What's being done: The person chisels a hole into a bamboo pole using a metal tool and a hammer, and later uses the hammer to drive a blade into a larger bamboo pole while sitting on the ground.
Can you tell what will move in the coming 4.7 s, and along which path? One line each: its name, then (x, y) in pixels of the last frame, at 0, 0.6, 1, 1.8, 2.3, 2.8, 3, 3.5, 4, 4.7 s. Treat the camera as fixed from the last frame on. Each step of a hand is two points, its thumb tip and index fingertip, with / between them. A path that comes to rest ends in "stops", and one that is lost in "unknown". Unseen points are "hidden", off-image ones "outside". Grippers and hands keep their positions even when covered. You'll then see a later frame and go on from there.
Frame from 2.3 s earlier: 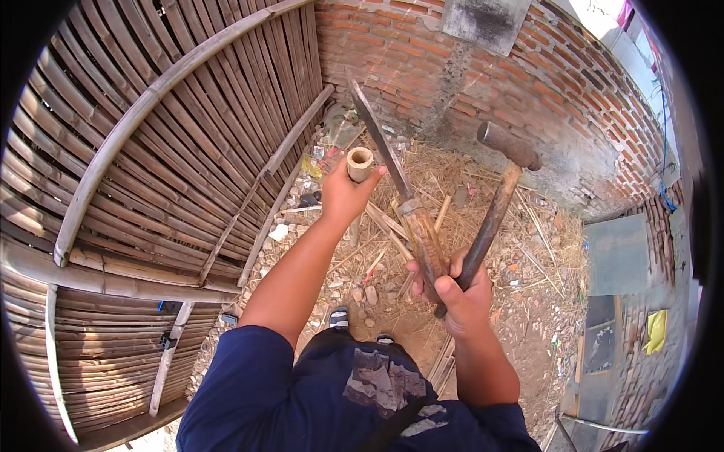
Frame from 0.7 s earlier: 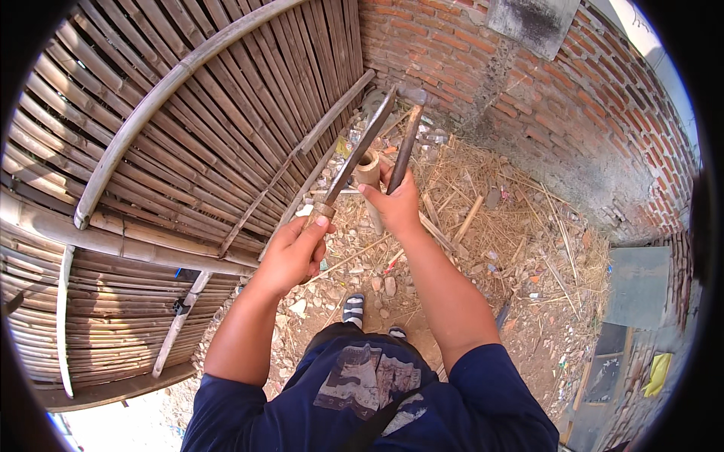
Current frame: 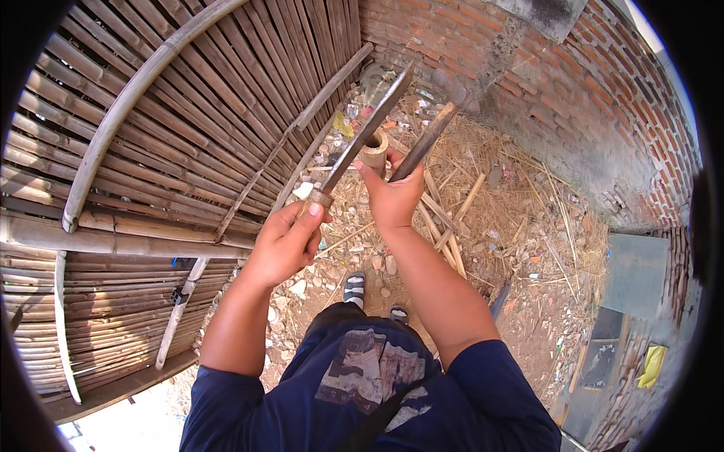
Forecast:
machete with wooden handle: (342, 165) (337, 169) (342, 174) (350, 184) (352, 182) (352, 183) (342, 179) (320, 166) (293, 160) (295, 183)
hammer with dark wooden handle: (429, 136) (475, 134) (531, 101) (516, 83) (467, 116) (455, 137) (496, 115) (405, 148) (382, 139) (467, 151)
hollow bamboo pole: (374, 162) (371, 183) (371, 183) (371, 183) (371, 183) (371, 183) (371, 183) (358, 164) (348, 165) (358, 199)
left hand: (317, 202)/(326, 224) (312, 207)/(313, 230) (320, 219)/(319, 243) (331, 229)/(323, 251) (335, 228)/(327, 255) (336, 229)/(325, 251) (324, 226)/(320, 244) (298, 208)/(295, 221) (263, 194)/(268, 211) (279, 224)/(272, 231)
right hand: (358, 164)/(391, 152) (443, 177)/(447, 180) (521, 176)/(520, 163) (516, 159)/(521, 149) (480, 172)/(489, 170) (472, 188)/(484, 189) (473, 174)/(481, 180) (362, 193)/(385, 164) (343, 182)/(363, 165) (460, 200)/(454, 196)

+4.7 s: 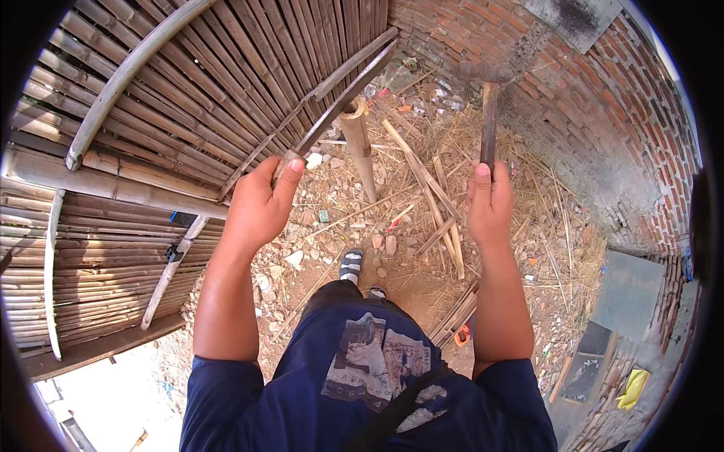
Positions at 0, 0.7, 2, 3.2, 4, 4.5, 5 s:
machete with wooden handle: (320, 127) (360, 159) (340, 180) (323, 146) (327, 149) (321, 149) (311, 148)
hammer with dark wooden handle: (490, 121) (550, 94) (527, 89) (448, 128) (444, 129) (468, 111) (485, 83)
left hand: (299, 162)/(288, 175) (345, 198)/(322, 212) (327, 220)/(304, 237) (297, 183)/(277, 178) (290, 189)/(276, 181) (282, 189)/(271, 182) (282, 188)/(262, 187)
right hand: (480, 164)/(473, 164) (547, 162)/(540, 137) (502, 167)/(501, 150) (462, 172)/(475, 164) (460, 175)/(475, 171) (486, 163)/(493, 155) (490, 161)/(488, 149)

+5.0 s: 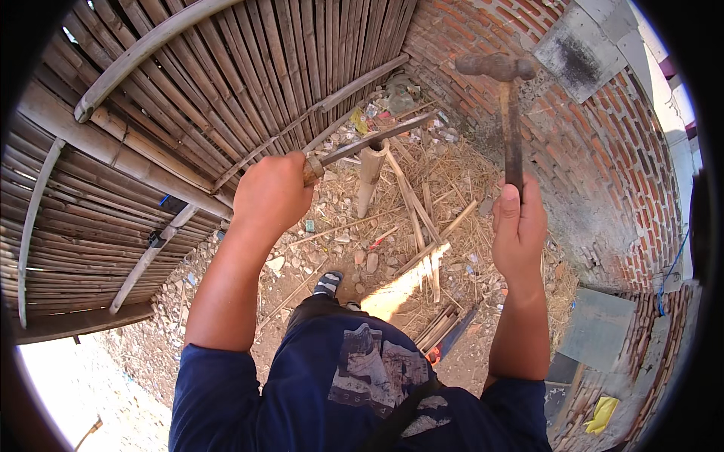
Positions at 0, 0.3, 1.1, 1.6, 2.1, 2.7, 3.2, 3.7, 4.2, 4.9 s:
machete with wooden handle: (345, 151) (342, 148) (347, 148) (338, 142) (360, 156) (354, 154) (358, 164) (349, 159) (354, 148) (377, 122)
hammer with dark wooden handle: (510, 124) (409, 167) (452, 148) (474, 123) (513, 121) (462, 140) (457, 142) (500, 122) (539, 120) (538, 108)
left hand: (309, 184)/(290, 179) (311, 180)/(291, 176) (315, 186)/(297, 177) (309, 179)/(291, 171) (321, 194)/(311, 179) (313, 189)/(303, 175) (313, 192)/(306, 180) (304, 190)/(297, 178) (301, 175)/(301, 169) (349, 156)/(326, 144)
right hand: (507, 185)/(502, 176) (433, 208)/(443, 197) (459, 189)/(467, 185) (482, 163)/(483, 168) (511, 172)/(506, 170) (484, 180)/(490, 174) (476, 180)/(486, 176) (506, 176)/(506, 173) (520, 171)/(512, 169) (531, 167)/(512, 160)

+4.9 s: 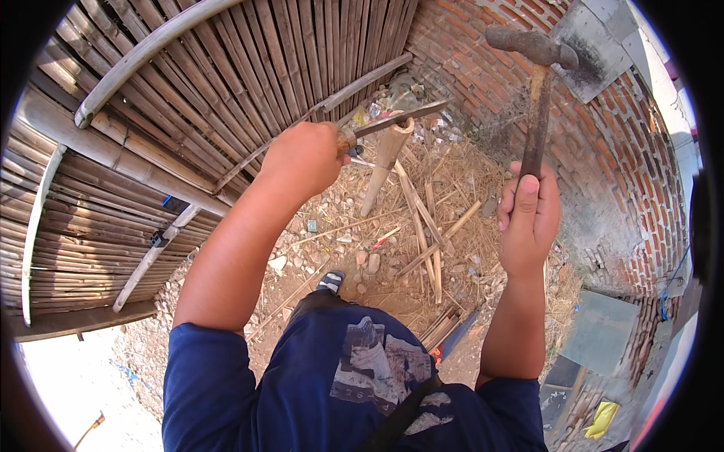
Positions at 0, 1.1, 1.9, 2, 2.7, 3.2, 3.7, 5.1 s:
machete with wooden handle: (373, 127) (377, 129) (379, 135) (378, 135) (377, 135) (362, 152) (350, 141) (283, 200)
hammer with dark wooden handle: (537, 113) (452, 134) (434, 149) (439, 143) (449, 137) (535, 113) (533, 140) (462, 268)
hollow bamboo pole: (385, 160) (385, 160) (385, 160) (385, 160) (385, 160) (382, 163) (374, 155) (317, 222)
left hand: (344, 161)/(322, 149) (334, 158)/(331, 152) (343, 166)/(332, 158) (342, 167)/(330, 159) (350, 171)/(332, 163) (345, 187)/(319, 174) (322, 165)/(305, 153) (265, 230)/(241, 223)
right hand: (528, 176)/(510, 167) (470, 169)/(477, 166) (453, 183)/(462, 188) (458, 181)/(466, 185) (451, 181)/(460, 179) (543, 163)/(534, 162) (530, 185)/(514, 181) (466, 309)/(468, 294)

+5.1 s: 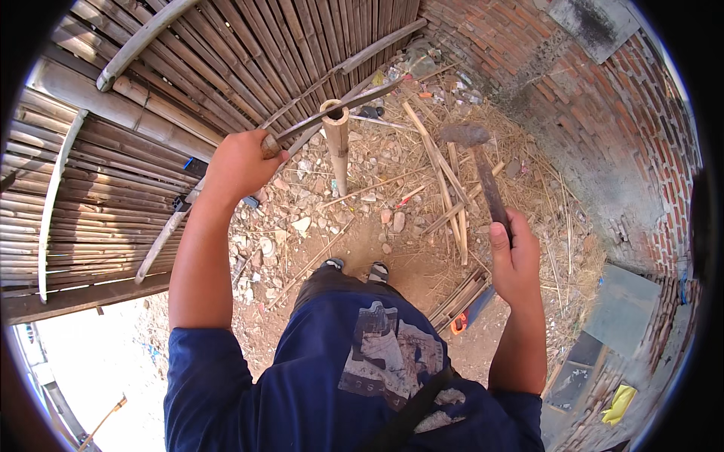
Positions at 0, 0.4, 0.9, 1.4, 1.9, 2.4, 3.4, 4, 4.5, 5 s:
machete with wooden handle: (303, 125) (289, 134) (272, 136) (288, 134) (363, 152) (383, 203) (341, 192) (335, 195) (340, 200) (339, 200)
hammer with dark wooden handle: (488, 181) (414, 119) (380, 136) (486, 224) (534, 289) (529, 298) (445, 259) (498, 286) (437, 270) (454, 265)
hollow bamboo pole: (337, 142) (314, 142) (300, 144) (322, 153) (396, 184) (407, 223) (369, 214) stops
left hand: (285, 155)/(261, 152) (268, 159)/(248, 156) (247, 158)/(232, 153) (251, 152)/(238, 135) (322, 169)/(309, 149) (353, 213)/(336, 194) (308, 200)/(292, 184) (305, 207)/(286, 191) stops
right hand: (496, 223)/(496, 212) (413, 166)/(424, 159) (384, 169)/(402, 165) (462, 266)/(465, 256) (510, 320)/(505, 308) (515, 332)/(512, 320) (440, 306)/(450, 301) (453, 322)/(456, 314) (430, 309)/(442, 305) (433, 306)/(440, 305)

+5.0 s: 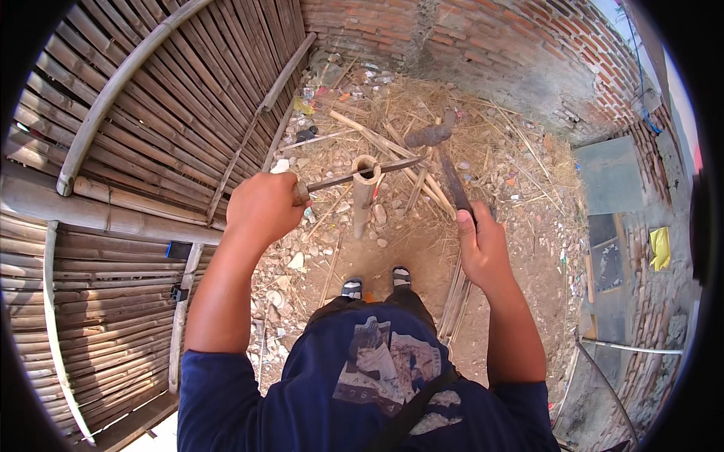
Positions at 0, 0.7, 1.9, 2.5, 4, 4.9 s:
machete with wooden handle: (331, 182) (333, 173) (329, 175) (318, 173) (317, 167) (321, 175)
hammer with dark wooden handle: (451, 176) (379, 194) (425, 169) (477, 128) (369, 174) (431, 141)
left hand: (306, 204)/(288, 197) (307, 195)/(299, 189) (293, 195)/(289, 192) (286, 194)/(280, 190) (297, 193)/(278, 189) (304, 205)/(284, 199)
right hand: (457, 215)/(461, 218) (403, 222)/(413, 218) (441, 192)/(448, 198) (456, 178)/(462, 183) (387, 210)/(394, 201) (434, 192)/(436, 183)

